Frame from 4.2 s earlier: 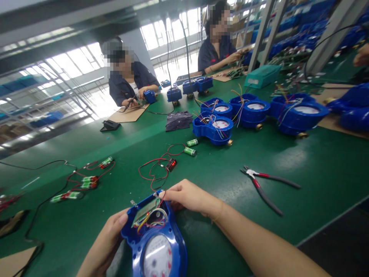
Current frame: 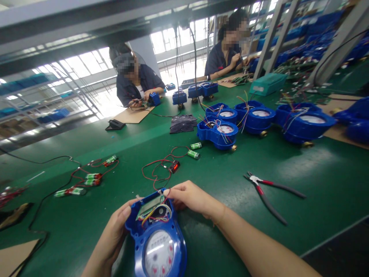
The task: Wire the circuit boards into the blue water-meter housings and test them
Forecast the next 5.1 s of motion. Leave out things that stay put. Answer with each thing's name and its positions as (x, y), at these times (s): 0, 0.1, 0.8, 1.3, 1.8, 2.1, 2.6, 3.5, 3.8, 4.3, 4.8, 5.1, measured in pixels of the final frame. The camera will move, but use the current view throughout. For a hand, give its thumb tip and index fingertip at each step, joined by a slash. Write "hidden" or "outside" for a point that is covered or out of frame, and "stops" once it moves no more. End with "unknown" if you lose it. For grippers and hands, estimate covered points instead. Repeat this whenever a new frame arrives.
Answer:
left hand: (134, 204)/(145, 199) (134, 203)/(145, 199) (134, 204)/(144, 200) (133, 203)/(144, 200) (134, 204)/(145, 200) (134, 204)/(145, 201) (133, 203)/(144, 199) (133, 203)/(145, 199) (133, 203)/(145, 202) (128, 205)/(142, 200) (118, 195)/(137, 199) (118, 195)/(131, 198)
right hand: (162, 193)/(166, 204) (163, 192)/(166, 203) (163, 192)/(166, 204) (163, 192)/(167, 204) (163, 192)/(166, 204) (163, 192)/(166, 203) (163, 192)/(167, 204) (163, 192)/(166, 204) (162, 192)/(166, 203) (165, 195)/(164, 204) (176, 192)/(170, 189) (176, 189)/(170, 189)

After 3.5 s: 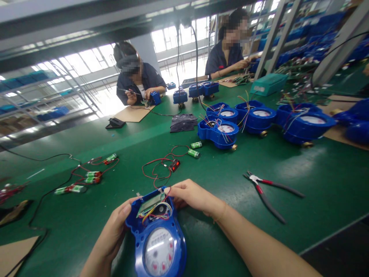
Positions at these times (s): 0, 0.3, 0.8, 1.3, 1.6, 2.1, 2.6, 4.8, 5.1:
blue water meter with loose wires: (219, 133) (219, 133) (219, 133) (219, 133) (219, 133) (219, 133) (218, 131) (247, 222) (247, 224)
left hand: (134, 201)/(145, 197) (134, 201)/(145, 200) (129, 202)/(142, 198) (118, 193)/(137, 197) (119, 193)/(132, 196) (117, 193)/(128, 194) (124, 193)/(135, 193) (248, 244)/(206, 202) (235, 198)/(227, 190)
right hand: (164, 190)/(166, 202) (163, 190)/(166, 201) (165, 193)/(165, 202) (176, 190)/(170, 188) (176, 187)/(170, 187) (190, 161)/(188, 154) (218, 143)/(232, 122) (252, 265)/(256, 223) (256, 270)/(257, 235)

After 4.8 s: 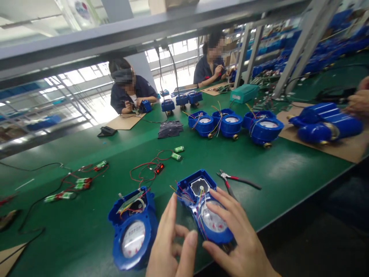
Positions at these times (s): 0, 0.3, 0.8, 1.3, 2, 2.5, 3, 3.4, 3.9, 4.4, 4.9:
left hand: (195, 219)/(176, 194) (194, 188)/(193, 184) (197, 189)/(206, 198) (200, 193)/(206, 203) (194, 192)/(200, 200) (196, 193)/(201, 199) (196, 194)/(199, 194) (194, 192)/(198, 200) (194, 194)/(198, 201) (195, 195)/(200, 203) (189, 195)/(200, 217)
right hand: (204, 239)/(207, 206) (206, 241)/(206, 214) (201, 189)/(196, 182) (194, 189)/(194, 193) (197, 186)/(195, 183) (192, 190)/(193, 195) (193, 191)/(194, 196) (200, 182)/(198, 185) (200, 178)/(200, 183) (193, 180)/(193, 182) (180, 196)/(180, 201)

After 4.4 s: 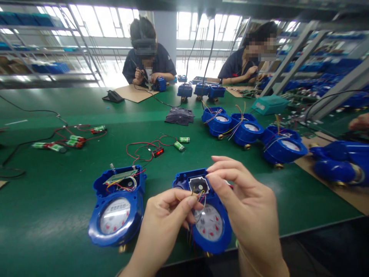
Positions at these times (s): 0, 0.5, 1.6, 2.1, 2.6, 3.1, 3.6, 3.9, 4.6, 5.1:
blue water meter with loose wires: (204, 212) (204, 212) (200, 212) (201, 199) (199, 164) stops
battery tester with red display and leads: (156, 152) (156, 152) (156, 152) (156, 152) (156, 152) (155, 149) (154, 146) stops
left hand: (198, 195)/(200, 204) (190, 192)/(195, 219) (188, 195)/(197, 189) unknown
right hand: (203, 179)/(202, 181) (182, 191)/(180, 196) (203, 204)/(204, 180) (195, 211)/(205, 190) (192, 203)/(203, 181) (147, 149)/(146, 163) (132, 148)/(138, 160) (128, 147)/(133, 160) (128, 141)/(135, 154) (120, 144)/(129, 156)

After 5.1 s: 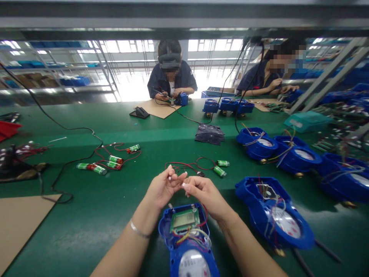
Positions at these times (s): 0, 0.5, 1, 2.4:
blue water meter with circuit board: (188, 243) (189, 247) (188, 254) (164, 267)
left hand: (175, 167)/(174, 176) (158, 201)/(161, 192) (177, 243)/(177, 222) outside/(143, 232)
right hand: (181, 184)/(188, 196) (202, 202)/(190, 190) (191, 224)/(187, 206) (160, 246)/(166, 211)

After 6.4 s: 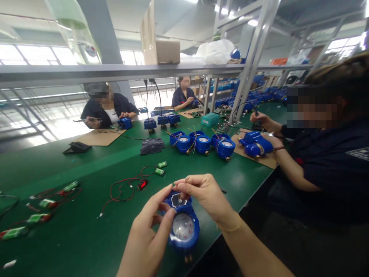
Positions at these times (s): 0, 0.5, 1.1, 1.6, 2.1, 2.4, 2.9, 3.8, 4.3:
blue water meter with loose wires: (182, 222) (184, 224) (181, 214) stops
left hand: (175, 207)/(172, 188) (188, 184)/(189, 202) (191, 193)/(193, 206) (196, 199)/(194, 212) (196, 203)/(197, 216) (195, 202)/(193, 217) (197, 201)/(195, 218) (194, 199)/(190, 217) (194, 197)/(192, 212)
right hand: (176, 184)/(175, 189) (186, 186)/(185, 179) (197, 193)/(196, 195) (198, 204)/(200, 209) (199, 206)/(199, 210) (216, 194)/(215, 204) (199, 207)/(200, 210) (193, 202)/(196, 202) (195, 200)/(198, 205)

